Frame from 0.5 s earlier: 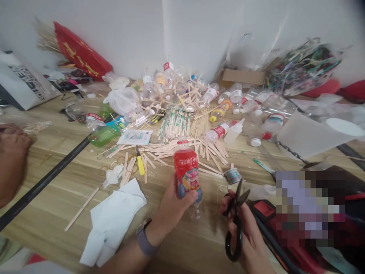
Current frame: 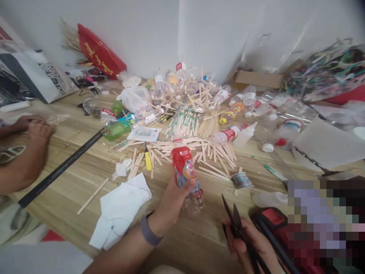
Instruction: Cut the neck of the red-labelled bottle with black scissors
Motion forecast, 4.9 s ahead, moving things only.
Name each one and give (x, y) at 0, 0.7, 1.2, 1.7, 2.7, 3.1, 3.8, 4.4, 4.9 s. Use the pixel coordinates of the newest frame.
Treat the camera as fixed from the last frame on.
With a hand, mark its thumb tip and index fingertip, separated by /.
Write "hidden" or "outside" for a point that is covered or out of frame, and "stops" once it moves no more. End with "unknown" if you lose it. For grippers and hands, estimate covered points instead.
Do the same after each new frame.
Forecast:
plastic bottle with red and blue label: (186, 174) (179, 173) (180, 175) (181, 176) (176, 173) (184, 176) (185, 172) (186, 171) (182, 169)
black scissors: (242, 237) (248, 260) (247, 270) (233, 247) (247, 225) (239, 247) (221, 237) (220, 215) (220, 229)
left hand: (192, 177)/(190, 169) (169, 163)/(187, 168) (169, 162)/(187, 169) (172, 165)/(187, 171) (190, 179)/(186, 169) (188, 186)/(194, 176) (201, 189)/(195, 181) (190, 173)/(198, 176) (190, 174)/(196, 173)
right hand: (235, 234)/(220, 223) (222, 230)/(209, 213) (214, 228)/(203, 214) (226, 216)/(214, 197) (220, 211)/(215, 222) (217, 221)/(213, 250) (199, 214)/(196, 238) (204, 210)/(202, 218) (200, 207)/(197, 231)

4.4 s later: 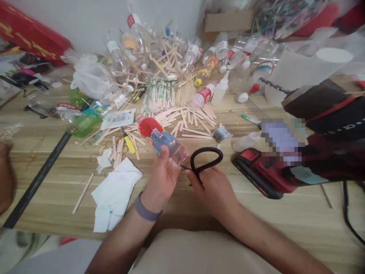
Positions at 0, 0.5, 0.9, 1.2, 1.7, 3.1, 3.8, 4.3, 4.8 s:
plastic bottle with red and blue label: (163, 141) (158, 140) (161, 141) (162, 141) (160, 140) (169, 142) (168, 145) (174, 146) (175, 147)
black scissors: (200, 167) (198, 179) (203, 165) (198, 170) (200, 177) (214, 159) (208, 174) (209, 163) (212, 167)
left hand: (168, 141)/(177, 142) (168, 142)/(173, 139) (166, 142)/(172, 141) (169, 142)/(173, 141) (167, 141)/(172, 139) (174, 145)/(176, 141) (172, 140)/(178, 143) (173, 141)/(184, 142) (173, 141)/(184, 143)
right hand: (188, 169)/(190, 176) (184, 168)/(186, 188) (193, 164)/(192, 172) (196, 164)/(194, 169) (185, 167)/(187, 187) (199, 159)/(197, 167) (194, 160)/(193, 181) (204, 159)/(198, 160) (197, 162)/(196, 179)

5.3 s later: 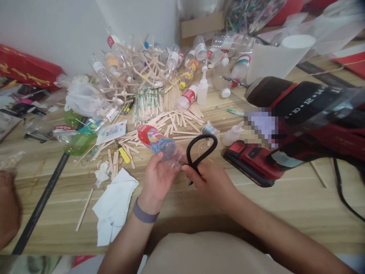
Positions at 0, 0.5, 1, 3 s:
plastic bottle with red and blue label: (163, 145) (160, 150) (154, 148) (145, 143)
left hand: (164, 147)/(169, 146) (162, 146)/(169, 148) (163, 145)/(167, 146) (166, 151)/(161, 145)
right hand: (182, 165)/(183, 172) (181, 167)/(183, 178) (183, 166)/(186, 175) (181, 172)/(192, 187)

